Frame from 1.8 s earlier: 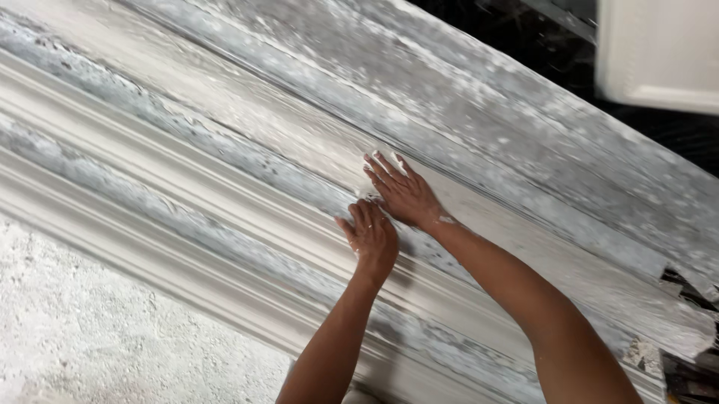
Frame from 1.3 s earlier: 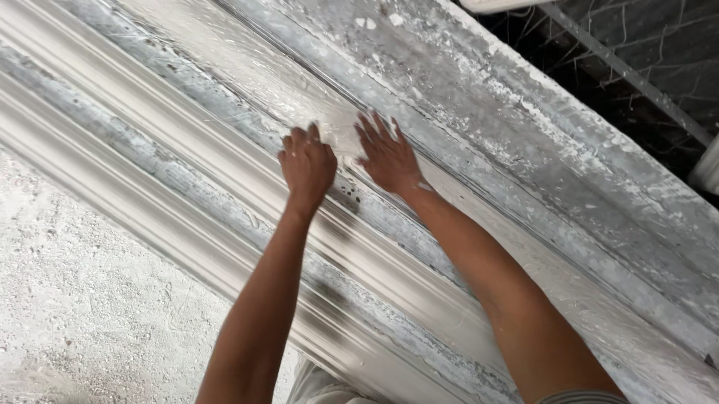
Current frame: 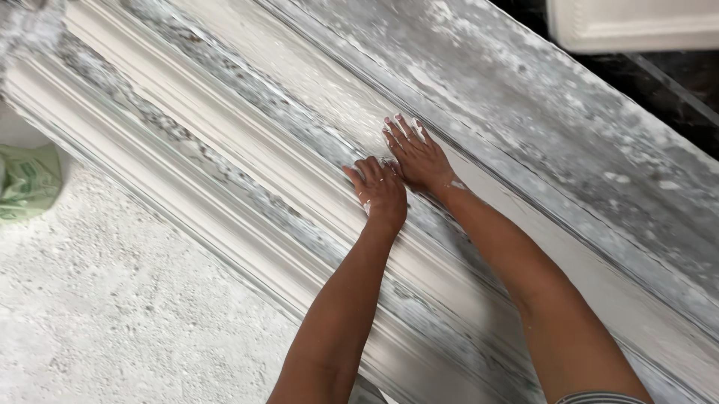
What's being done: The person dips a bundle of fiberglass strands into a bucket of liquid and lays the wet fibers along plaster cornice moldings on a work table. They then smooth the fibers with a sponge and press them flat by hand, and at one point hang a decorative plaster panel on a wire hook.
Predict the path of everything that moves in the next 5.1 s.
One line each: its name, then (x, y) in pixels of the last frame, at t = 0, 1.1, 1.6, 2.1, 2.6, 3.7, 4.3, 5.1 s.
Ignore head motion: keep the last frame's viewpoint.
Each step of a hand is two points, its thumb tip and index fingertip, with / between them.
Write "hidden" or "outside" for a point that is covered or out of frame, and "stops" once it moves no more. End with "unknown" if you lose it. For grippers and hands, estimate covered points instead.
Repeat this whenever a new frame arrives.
left hand: (390, 191)/(382, 167) (196, 53)/(192, 36) outside outside (302, 76)/(318, 62) outside/(537, 388) outside outside
right hand: (388, 162)/(384, 128) (200, 30)/outside outside (197, 5)/outside (320, 93)/(339, 73) (665, 337)/(682, 315) outside outside

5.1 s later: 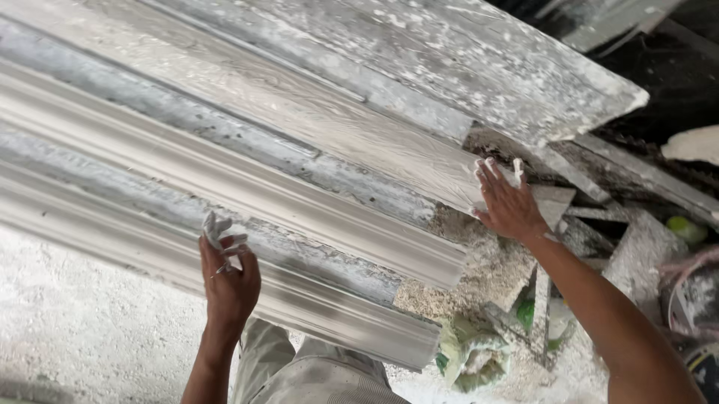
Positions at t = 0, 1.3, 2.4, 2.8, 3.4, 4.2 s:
left hand: (243, 249)/(215, 215) outside outside outside outside outside
right hand: (474, 209)/(480, 171) outside outside outside outside outside

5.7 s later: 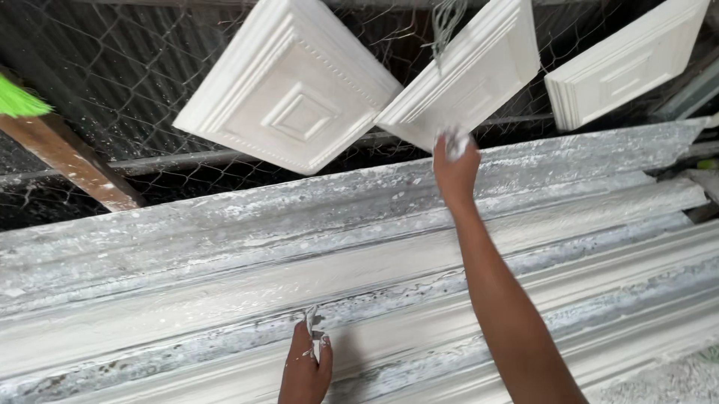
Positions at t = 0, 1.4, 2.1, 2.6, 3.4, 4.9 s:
left hand: (324, 339)/(312, 322) (352, 337)/(331, 316) outside outside outside outside
right hand: (438, 135)/(441, 134) outside outside outside outside outside

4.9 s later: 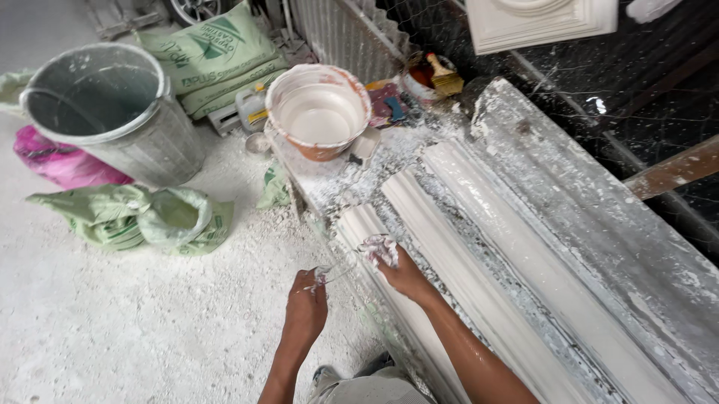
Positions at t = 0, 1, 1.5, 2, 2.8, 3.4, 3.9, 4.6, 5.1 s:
thin bent wire loop: (342, 270) (451, 157) (435, 161) (429, 159) (435, 175) (433, 178) (437, 175) hidden hidden
left hand: (319, 279)/(321, 271) (453, 152)/(450, 146) (435, 164)/(428, 160) (425, 158)/(421, 151) (421, 167)/(418, 155) (413, 201)/(422, 197) (443, 197)/(440, 190) (454, 206)/(452, 198) (449, 196)/(449, 185)
right hand: (371, 257)/(375, 244) (453, 177)/(456, 175) (421, 189)/(446, 161) (427, 182)/(436, 176) (453, 190)/(459, 195) (443, 190)/(454, 193) (480, 222)/(486, 227) (543, 308)/(550, 315) (565, 325)/(571, 325)

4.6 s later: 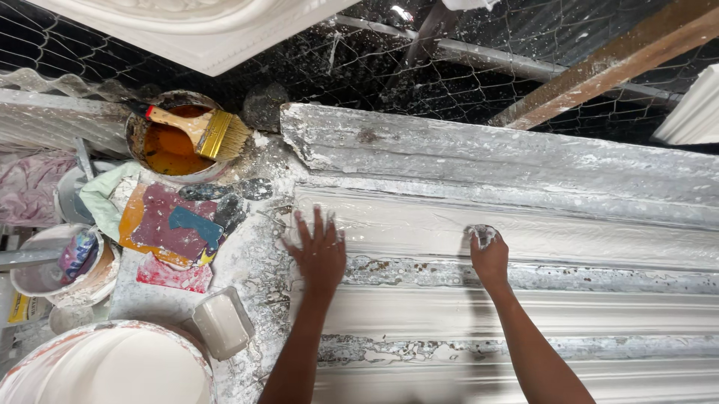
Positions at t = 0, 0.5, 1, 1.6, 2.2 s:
left hand: (340, 231)/(329, 218) (328, 231)/(316, 214) (319, 230)/(303, 220) (304, 232)/(292, 209) (314, 231)/(305, 218)
right hand: (473, 236)/(480, 233) (496, 234)/(499, 227) (372, 234)/(373, 213) (310, 220)/(308, 194) (349, 230)/(364, 205)

